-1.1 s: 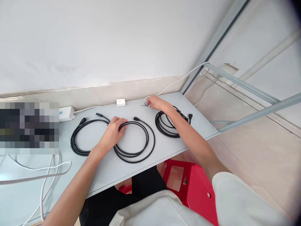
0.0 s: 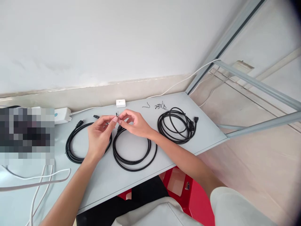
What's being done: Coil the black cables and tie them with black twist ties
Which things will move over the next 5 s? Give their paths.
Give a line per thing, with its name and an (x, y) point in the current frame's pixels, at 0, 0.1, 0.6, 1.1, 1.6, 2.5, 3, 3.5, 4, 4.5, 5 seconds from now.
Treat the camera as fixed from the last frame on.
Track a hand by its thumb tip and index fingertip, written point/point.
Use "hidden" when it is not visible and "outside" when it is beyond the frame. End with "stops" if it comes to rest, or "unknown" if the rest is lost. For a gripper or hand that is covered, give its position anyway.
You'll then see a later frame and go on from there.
coiled black cable: (135, 148) (135, 148) (135, 148) (135, 148) (135, 148) (134, 147) (127, 140) (130, 137) (132, 134) stops
black twist tie: (117, 116) (118, 116) (116, 116) (118, 117) (117, 117) (125, 109) (125, 110) (116, 125) (116, 121) stops
left hand: (117, 119)/(116, 119) (118, 119)/(117, 120) (116, 119)/(116, 121) (117, 120)/(116, 121) (119, 120)/(116, 121) (120, 134)/(118, 133) (119, 123)/(116, 120) (116, 120)/(118, 116) (114, 120)/(116, 116) (117, 122)/(115, 118) (116, 120)/(116, 119)
right hand: (117, 122)/(120, 122) (117, 122)/(120, 122) (119, 114)/(122, 117) (116, 122)/(118, 119) (116, 122)/(121, 120) (123, 113)/(125, 112) (124, 114)/(125, 113) (120, 128)/(116, 129) (119, 123)/(117, 125) (117, 124)/(117, 124) (116, 124)/(116, 125)

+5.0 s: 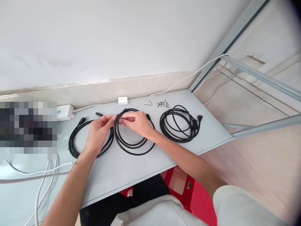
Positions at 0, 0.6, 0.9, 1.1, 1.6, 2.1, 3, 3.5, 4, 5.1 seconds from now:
coiled black cable: (135, 132) (134, 133) (138, 136) (140, 136) (140, 136) (140, 137) (141, 137) (140, 137) (139, 136) (135, 134)
black twist tie: (117, 118) (117, 117) (121, 121) (123, 123) (124, 123) (125, 123) (126, 124) (125, 126) (125, 124) (122, 116)
left hand: (118, 117)/(117, 117) (119, 118)/(117, 115) (122, 122)/(122, 121) (123, 125)/(124, 123) (123, 125)/(123, 123) (124, 126)/(125, 125) (124, 127)/(126, 125) (126, 129)/(126, 127) (123, 128)/(126, 126) (123, 121)/(122, 116)
right hand: (118, 121)/(118, 122) (121, 120)/(119, 122) (123, 122)/(123, 124) (125, 125)/(126, 124) (125, 125)/(126, 125) (128, 125)/(128, 127) (129, 123)/(129, 126) (129, 123)/(128, 126) (128, 124)/(128, 125) (128, 116)/(127, 122)

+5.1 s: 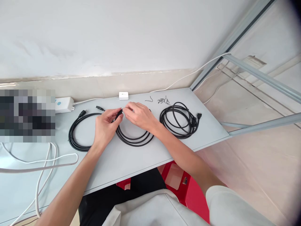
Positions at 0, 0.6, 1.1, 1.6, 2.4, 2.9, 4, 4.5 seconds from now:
black twist tie: (122, 110) (123, 110) (122, 110) (121, 107) (121, 107) (122, 108) (120, 111) (122, 117)
left hand: (124, 115)/(122, 110) (123, 115)/(124, 110) (122, 115)/(123, 107) (121, 113)/(121, 105) (121, 113)/(122, 106) (120, 114)/(123, 106) (120, 115)/(122, 108) (124, 120)/(126, 116)
right hand: (129, 110)/(127, 116) (125, 114)/(125, 116) (122, 110)/(126, 114) (121, 105)/(123, 113) (124, 108)/(123, 111) (121, 107)/(126, 113) (119, 111)/(125, 116) (144, 93)/(144, 96)

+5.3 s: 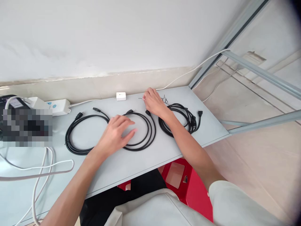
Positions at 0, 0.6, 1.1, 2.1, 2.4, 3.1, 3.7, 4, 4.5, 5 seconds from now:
coiled black cable: (135, 131) (131, 127) (123, 115) (118, 113) (119, 114) (122, 116) (127, 123) (128, 125) stops
black twist tie: (117, 118) (115, 118) (110, 116) hidden hidden hidden (111, 117) stops
black twist tie: (142, 99) (137, 92) (143, 83) (122, 109) (120, 111) (125, 111) (141, 131) stops
left hand: (134, 131)/(134, 124) (140, 139)/(139, 139) (128, 121)/(128, 117) (116, 111)/(120, 112) (118, 112)/(118, 116) (123, 115)/(127, 117) (141, 135)/(139, 134) (139, 133)/(139, 133) (138, 132)/(135, 131) (141, 132)/(138, 132)
right hand: (146, 99)/(143, 100) (138, 91)/(140, 96) (147, 82)/(147, 84) (126, 113)/(126, 110) (125, 116)/(126, 109) (130, 113)/(131, 114) (143, 130)/(142, 132) (142, 133)/(143, 135) (140, 134)/(141, 134) (138, 134)/(142, 134)

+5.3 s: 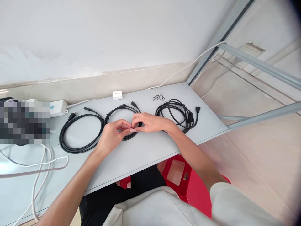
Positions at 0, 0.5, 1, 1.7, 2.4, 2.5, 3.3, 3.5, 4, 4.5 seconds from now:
left hand: (135, 129)/(131, 129) (137, 137)/(134, 135) (133, 132)/(135, 127) (130, 129)/(130, 134) (132, 130)/(131, 130) (132, 130)/(131, 131) (131, 128)/(129, 127) stops
right hand: (133, 131)/(135, 131) (136, 128)/(139, 131) (138, 128)/(138, 127) (141, 119)/(143, 127) (141, 128)/(143, 131) (140, 131)/(141, 133) (134, 130)/(139, 131) (135, 130)/(138, 129) (141, 124)/(140, 128) (134, 128)/(138, 130)

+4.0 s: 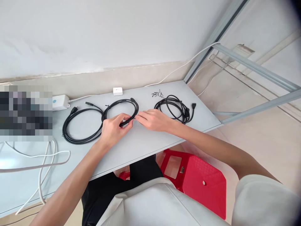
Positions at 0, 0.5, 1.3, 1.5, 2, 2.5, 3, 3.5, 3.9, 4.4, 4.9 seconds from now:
coiled black cable: (120, 113) (121, 113) (120, 113) (120, 113) (120, 113) (119, 113) (120, 114) (116, 107) (113, 102) (75, 117) (80, 125)
black twist tie: (135, 118) (135, 119) (134, 118) (135, 118) (134, 119) (133, 118) (135, 122) (133, 122) (126, 120) (105, 127) (104, 130)
left hand: (130, 120)/(128, 120) (130, 120)/(129, 121) (129, 119)/(128, 120) (129, 119)/(129, 120) (129, 120)/(129, 120) (129, 119)/(128, 119) (130, 121)/(129, 118) (125, 120)/(130, 115) (121, 118)/(119, 122) (96, 128)/(95, 129) (97, 131)/(95, 125)
right hand: (141, 117)/(139, 121) (135, 120)/(138, 122) (142, 119)/(136, 122) (141, 119)/(138, 122) (135, 121)/(138, 123) (134, 118)/(137, 120) (131, 99)/(132, 105) (126, 94)/(127, 91) (128, 94)/(128, 91) (86, 104)/(84, 95) (105, 108)/(106, 107)

